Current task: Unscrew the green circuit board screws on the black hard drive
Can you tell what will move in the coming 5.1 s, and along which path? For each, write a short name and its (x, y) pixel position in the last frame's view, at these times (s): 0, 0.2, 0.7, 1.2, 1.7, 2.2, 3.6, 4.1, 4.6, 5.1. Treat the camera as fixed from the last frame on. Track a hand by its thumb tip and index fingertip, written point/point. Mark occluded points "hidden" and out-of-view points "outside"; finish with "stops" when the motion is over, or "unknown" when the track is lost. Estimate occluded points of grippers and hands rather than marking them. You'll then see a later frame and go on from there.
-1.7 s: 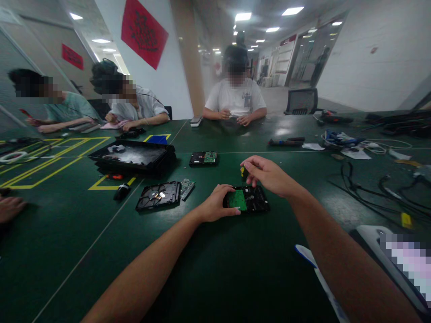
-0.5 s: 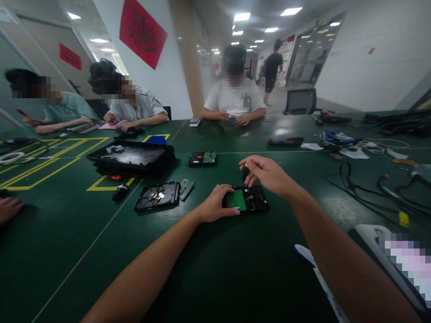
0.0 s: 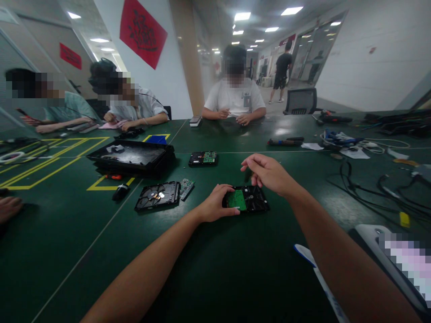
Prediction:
left hand: (239, 214)/(237, 191) (239, 214)/(237, 191) (239, 214)/(238, 191) (239, 214)/(238, 191) (239, 214)/(238, 191) (239, 214)/(237, 191) (239, 211)/(236, 189) (240, 204)/(234, 186) (240, 205)/(234, 185) (238, 208)/(233, 185)
right hand: (246, 161)/(243, 166) (246, 162)/(240, 166) (246, 162)/(242, 166) (245, 164)/(246, 169) (245, 163)/(245, 166) (249, 159)/(245, 162) (250, 161)/(251, 161) (247, 160)/(246, 161) stops

